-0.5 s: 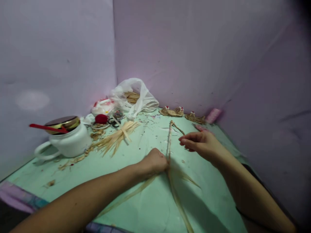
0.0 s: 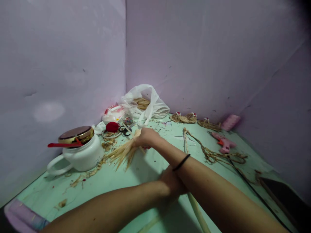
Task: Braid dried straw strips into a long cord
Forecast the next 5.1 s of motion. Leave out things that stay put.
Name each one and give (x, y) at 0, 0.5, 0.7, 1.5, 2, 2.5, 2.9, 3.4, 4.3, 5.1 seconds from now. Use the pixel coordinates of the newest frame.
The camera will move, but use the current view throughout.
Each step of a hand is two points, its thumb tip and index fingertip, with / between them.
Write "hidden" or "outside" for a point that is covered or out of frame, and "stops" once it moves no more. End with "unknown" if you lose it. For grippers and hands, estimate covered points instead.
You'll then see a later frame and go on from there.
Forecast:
braided straw cord: (194, 156) (195, 157) (196, 157) (200, 157) (199, 157) (198, 157) (196, 157) (200, 158) (203, 159) (200, 158)
single dried straw strip: (140, 146) (245, 169) (310, 214) (216, 202) (224, 209) (225, 214) outside outside outside (189, 232)
right hand: (136, 146)/(138, 144) (235, 161)/(224, 153) (274, 188)/(266, 191) (204, 179)/(199, 181) (204, 186)/(204, 184) (203, 190)/(200, 189) (201, 194)/(203, 194) (198, 189)/(205, 195) (201, 191)/(209, 195) (200, 186)/(204, 190)

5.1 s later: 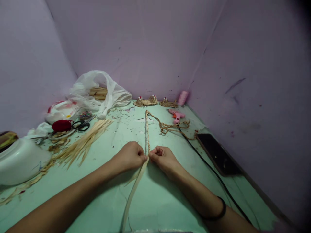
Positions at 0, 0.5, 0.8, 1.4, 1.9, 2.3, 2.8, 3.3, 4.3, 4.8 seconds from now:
left hand: (146, 158)/(141, 163) (152, 176)/(154, 171) (149, 151)/(147, 152) (150, 156)/(148, 161) (150, 159)/(146, 163) (147, 160)/(145, 163) (151, 160)/(150, 163) (148, 158)/(149, 161) (148, 170)/(145, 179) (147, 153)/(144, 147)
right hand: (149, 156)/(151, 158) (148, 154)/(151, 156) (147, 153)/(150, 158) (148, 152)/(152, 156) (152, 158)/(154, 160) (152, 164)/(153, 169) unknown

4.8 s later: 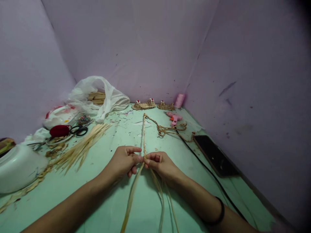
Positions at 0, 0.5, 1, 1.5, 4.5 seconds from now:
braided straw cord: (144, 137) (143, 137) (145, 140) (143, 137) (129, 127)
left hand: (144, 157)/(141, 150) (144, 164)/(140, 169) (143, 167)/(143, 169) (143, 165)/(142, 168) (85, 165)/(86, 168)
right hand: (143, 161)/(147, 167) (143, 163)/(140, 169) (149, 169)/(149, 176) (145, 174)/(147, 181) (157, 100)/(157, 100)

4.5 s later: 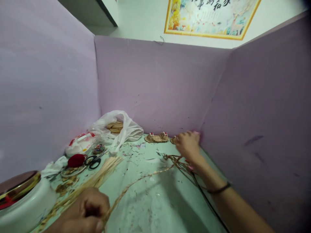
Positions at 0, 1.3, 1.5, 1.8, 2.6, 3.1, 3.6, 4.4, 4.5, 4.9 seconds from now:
braided straw cord: (146, 176) (156, 163) (156, 160) (158, 159) (147, 164) (150, 173) (157, 160) (158, 149) stops
left hand: (99, 229)/(97, 229) (146, 172)/(145, 175) (143, 169)/(142, 173) (141, 173)/(141, 177) (140, 156)/(138, 161) (143, 163)/(143, 166) (153, 167)/(152, 170) (157, 152)/(156, 154) unknown
right hand: (173, 140)/(174, 141) (158, 151)/(157, 159) (159, 151)/(158, 152) (160, 150)/(160, 151) (147, 163)/(148, 167) (151, 174)/(152, 174) (160, 158)/(159, 160) (159, 146)/(159, 149) stops

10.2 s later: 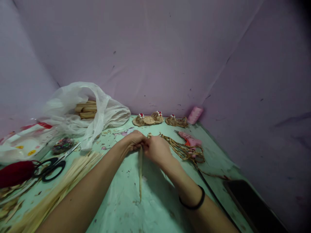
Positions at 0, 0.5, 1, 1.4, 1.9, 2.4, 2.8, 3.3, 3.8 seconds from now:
left hand: (146, 143)/(144, 142) (148, 145)/(145, 146) (154, 153)/(154, 151) (149, 141)/(149, 144) (150, 146)/(149, 145) (147, 147)/(145, 145) (147, 146)/(146, 147) (146, 146)/(143, 148) (155, 158)/(157, 155)
right hand: (146, 147)/(146, 148) (149, 144)/(149, 146) (151, 145)/(154, 144) (151, 146)/(150, 143) (154, 147)/(153, 146) (148, 149)/(149, 152) (148, 146)/(146, 148) (149, 145)/(152, 147) (152, 147)/(153, 146)

